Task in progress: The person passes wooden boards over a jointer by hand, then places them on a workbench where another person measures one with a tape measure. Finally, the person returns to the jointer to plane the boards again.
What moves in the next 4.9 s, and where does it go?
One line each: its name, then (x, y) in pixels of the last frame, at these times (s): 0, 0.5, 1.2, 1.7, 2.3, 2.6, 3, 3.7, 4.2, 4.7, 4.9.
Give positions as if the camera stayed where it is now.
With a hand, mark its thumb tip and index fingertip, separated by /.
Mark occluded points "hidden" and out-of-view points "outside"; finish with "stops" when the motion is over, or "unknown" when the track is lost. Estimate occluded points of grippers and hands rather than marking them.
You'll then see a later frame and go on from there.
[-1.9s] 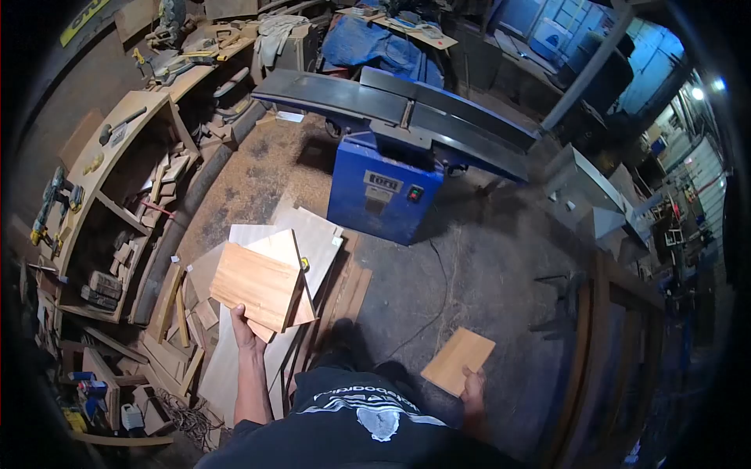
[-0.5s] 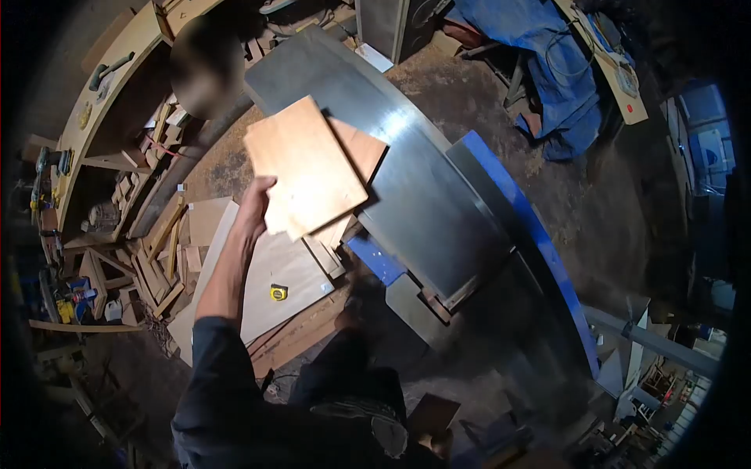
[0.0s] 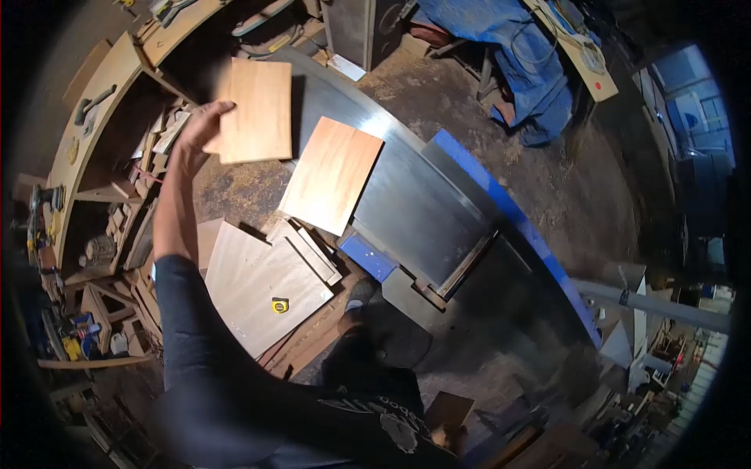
yellowish wooden board: (448, 414) (462, 430) (572, 325) (565, 320) (564, 315) (562, 313) (552, 299) (538, 281) (533, 272) (525, 262) (519, 253)
stack of wooden boards: (255, 111) (282, 88) (276, 91) stops
left hand: (232, 104)/(239, 109) (258, 81)/(243, 70) (398, 307)/(401, 304) (425, 321)/(427, 321) (426, 328)/(410, 317) (422, 327)/(408, 316) (403, 349)/(386, 344) (394, 371)/(377, 369) stops
right hand: (462, 437)/(469, 438) (493, 421)/(486, 422) (581, 349)/(588, 342) (573, 331)/(586, 312) (571, 327)/(583, 307) (571, 324)/(582, 304) (561, 310)/(574, 289) (547, 288)/(561, 268) (543, 280)/(556, 258) (535, 269)/(549, 245) (529, 260)/(543, 235)

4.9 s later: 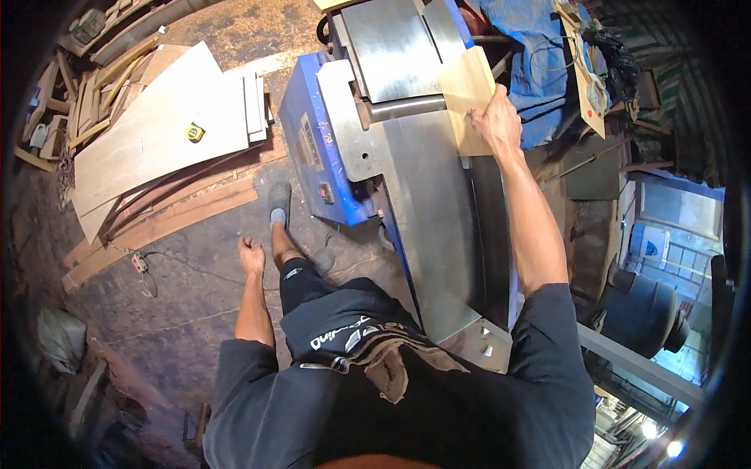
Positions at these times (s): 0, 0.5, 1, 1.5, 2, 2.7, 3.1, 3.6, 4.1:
yellowish wooden board: (468, 100) (460, 71) (451, 51) (445, 31) outside (137, 13) (153, 32) (112, 94) (249, 12)
left hand: (256, 246)/(240, 237) (257, 239)/(239, 230) (249, 243)/(231, 235) (247, 232)/(229, 224) (173, 171)/(174, 155) (90, 40)/(118, 24) (104, 58)/(123, 44) (93, 117)/(105, 108) (178, 3)/(194, 11)
right hand: (476, 111)/(498, 95) (467, 80)/(488, 65) (458, 58)/(480, 43) (455, 37)/(474, 24) outside outside/(164, 9) (183, 26)/(187, 34) outside/(295, 2) (245, 25)/(281, 29)

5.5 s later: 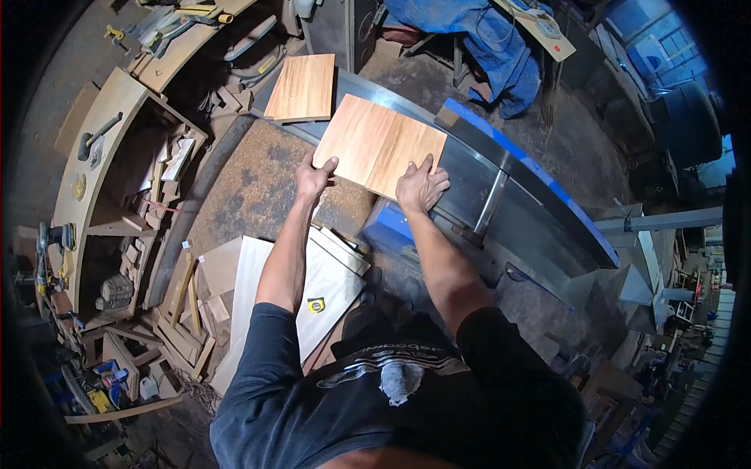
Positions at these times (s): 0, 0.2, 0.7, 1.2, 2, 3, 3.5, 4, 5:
yellowish wooden board: (406, 159) (406, 156) (404, 153) (402, 150) (413, 157) (368, 133) stops
pinkish wooden board: (354, 138) (353, 135) (350, 129) (337, 151) (548, 251) (551, 200) (542, 193) (537, 188) (522, 173)
left hand: (337, 158)/(323, 149) (335, 156)/(321, 146) (333, 149)/(321, 139) (320, 177)/(307, 171) (429, 219)/(427, 196) (385, 182)/(376, 166) (339, 279)/(320, 273) (341, 307)/(320, 304) (359, 301)/(339, 296)

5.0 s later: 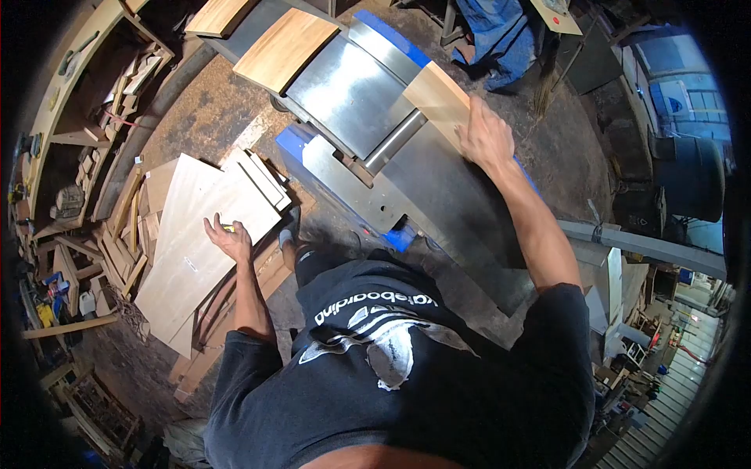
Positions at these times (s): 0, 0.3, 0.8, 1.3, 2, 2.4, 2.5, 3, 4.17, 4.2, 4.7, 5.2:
yellowish wooden board: (286, 50) (286, 50) (286, 50) (286, 50) (286, 50) (286, 50) (286, 50) (274, 50) (261, 40) (262, 40) (257, 39) (254, 42)
pinkish wooden board: (441, 103) (428, 91) (409, 76) (391, 60) (380, 53) (336, 28) (315, 50) (291, 80) (294, 60) stops
left hand: (234, 223)/(215, 214) (231, 230)/(213, 222) (233, 246)/(213, 240) (234, 254)/(214, 250) (239, 252)/(220, 246) (220, 206)/(210, 204) (215, 157)/(214, 156) (227, 63)/(228, 70) (238, 63)/(237, 69) (240, 66)/(239, 71) (240, 69)/(242, 75) (242, 73)/(244, 81)
right hand: (462, 127)/(474, 100) (449, 114)/(459, 89) (431, 95)/(443, 74) (412, 80)/(425, 58) (398, 64)/(410, 42) (349, 33)/(372, 19) (329, 53)/(354, 38) (303, 84)/(324, 88) (292, 69)/(322, 58) stops

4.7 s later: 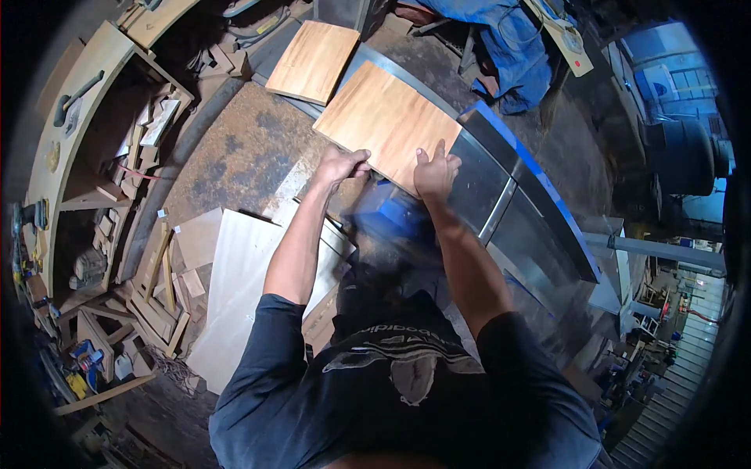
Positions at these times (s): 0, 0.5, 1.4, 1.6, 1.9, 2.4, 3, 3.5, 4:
pinkish wooden board: (415, 143) (416, 142) (413, 155) (408, 200) (403, 225) (422, 355) (505, 345) (536, 278) (537, 283)
left hand: (370, 153)/(362, 155) (367, 155)/(362, 160) (385, 184)/(384, 189) (382, 249)/(387, 243) (382, 277)/(392, 269) (408, 255)/(417, 263) (432, 268)/(444, 273) (513, 324)/(506, 311) (556, 271)/(551, 258)
right hand: (418, 153)/(443, 143) (419, 152)/(444, 143) (417, 172)/(450, 162) (421, 226)/(435, 209) (423, 257)/(431, 243) (466, 369)/(470, 358) (525, 364)/(532, 361) (561, 289)/(564, 281) (556, 202)/(554, 211)

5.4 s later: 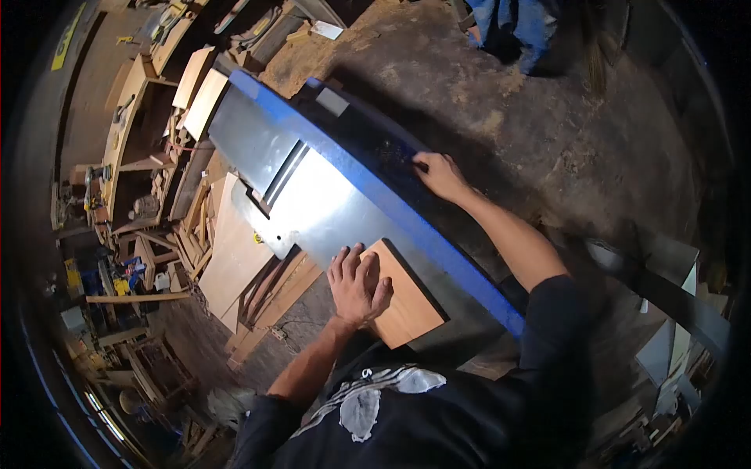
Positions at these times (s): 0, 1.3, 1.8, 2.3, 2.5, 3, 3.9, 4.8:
pinkish wooden board: (399, 294) (416, 280) (416, 280) (416, 280) (416, 280) (407, 289) (391, 292) (399, 288)
left hand: (386, 280)/(371, 255) (378, 257)/(384, 264) (376, 249)/(386, 253) (384, 248)/(393, 250) (381, 251)/(391, 257) (353, 300)/(355, 292) (351, 296)/(352, 298) (354, 298)/(359, 300)
right hand: (425, 171)/(419, 165) (366, 194)/(391, 196) (371, 190)/(392, 198) (379, 185)/(402, 192) (385, 184)/(405, 191) (401, 152)/(399, 149) (387, 153)/(387, 158) (385, 151)/(385, 159)

